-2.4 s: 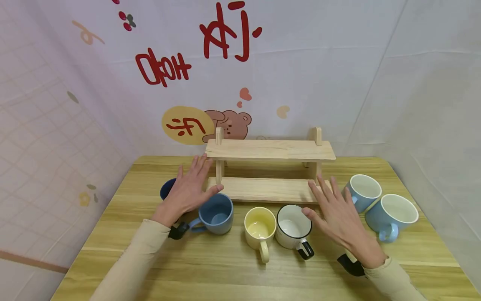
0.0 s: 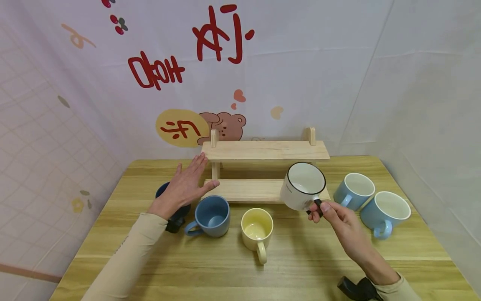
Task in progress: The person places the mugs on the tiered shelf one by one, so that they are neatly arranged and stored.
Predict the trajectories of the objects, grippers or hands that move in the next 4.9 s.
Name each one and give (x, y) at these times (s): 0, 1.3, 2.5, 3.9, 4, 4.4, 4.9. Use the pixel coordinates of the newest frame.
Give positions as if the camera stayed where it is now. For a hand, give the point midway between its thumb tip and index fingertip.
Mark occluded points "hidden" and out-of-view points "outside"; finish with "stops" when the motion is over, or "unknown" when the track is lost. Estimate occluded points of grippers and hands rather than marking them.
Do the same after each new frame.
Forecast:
white mug with black rim and handle: (303, 186) (304, 140) (301, 135) stops
yellow mug: (257, 230) (257, 230) (257, 230) (257, 230) (257, 229) (259, 230) (267, 197)
right hand: (318, 210) (308, 154) (301, 145) (263, 257) (260, 259) (269, 256) (277, 219)

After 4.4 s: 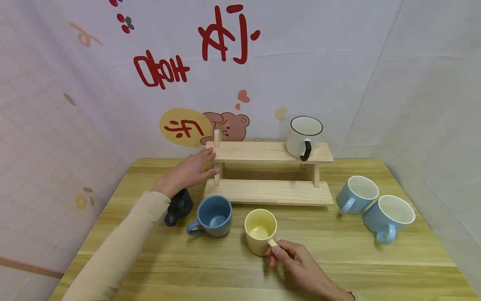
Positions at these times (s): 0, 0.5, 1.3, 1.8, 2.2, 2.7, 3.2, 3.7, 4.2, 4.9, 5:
yellow mug: (261, 231) (270, 198) (274, 149) (274, 140) stops
right hand: (271, 257) (280, 220) (276, 166) (274, 154) (272, 150) (271, 148) (272, 147) (272, 148) (282, 158) (296, 198) (298, 200)

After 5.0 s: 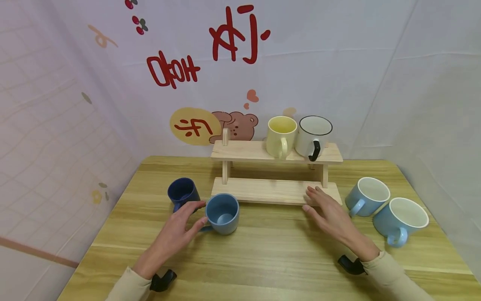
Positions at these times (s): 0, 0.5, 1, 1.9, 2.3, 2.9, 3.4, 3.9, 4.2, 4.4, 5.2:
steel-blue mug: (222, 213) (223, 213) (223, 213) (231, 194) (234, 174) (240, 151) (243, 139) (247, 135) (249, 135) stops
left hand: (204, 212) (205, 224) (204, 227) (212, 208) (217, 191) (228, 166) (236, 153) (245, 150) (249, 149) (251, 148) (258, 148)

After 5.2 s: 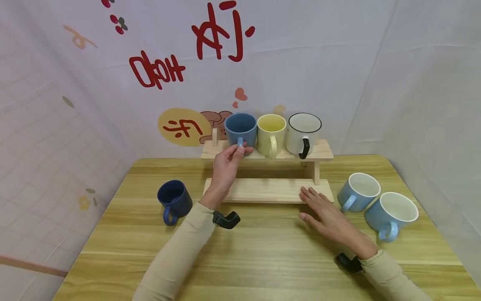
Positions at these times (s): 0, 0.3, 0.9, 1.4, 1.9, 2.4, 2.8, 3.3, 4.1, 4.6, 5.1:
navy blue mug: (174, 199) (174, 199) (174, 199) (174, 199) (174, 199) (174, 199) (173, 199) (173, 199) (179, 193) (195, 187) (212, 184)
left hand: (247, 148) (244, 152) (224, 181) (195, 201) (164, 208) (159, 213) (165, 215) (167, 216) (170, 214) (188, 209) (207, 205)

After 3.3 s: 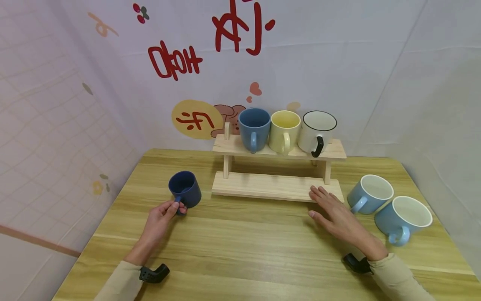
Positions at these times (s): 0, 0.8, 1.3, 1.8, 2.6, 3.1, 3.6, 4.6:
navy blue mug: (184, 190) (190, 184) (207, 179) (224, 177) (239, 176) (242, 172) stops
left hand: (178, 206) (181, 204) (199, 201) (218, 198) (237, 193) (243, 189) (244, 187) (224, 188)

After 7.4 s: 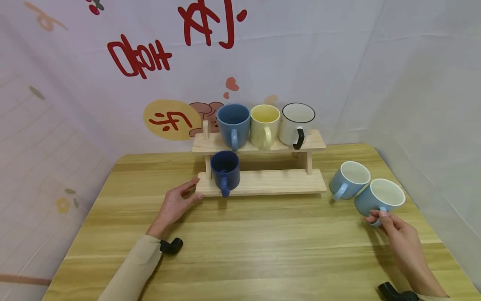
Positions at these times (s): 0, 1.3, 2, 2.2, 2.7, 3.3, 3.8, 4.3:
light blue mug with white interior: (380, 199) (363, 188) (309, 182) (300, 182) (283, 178) (269, 173) (261, 171) (258, 169)
right hand: (377, 215) (368, 216) (317, 209) (306, 206) (287, 199) (272, 193) (263, 189) (258, 186)

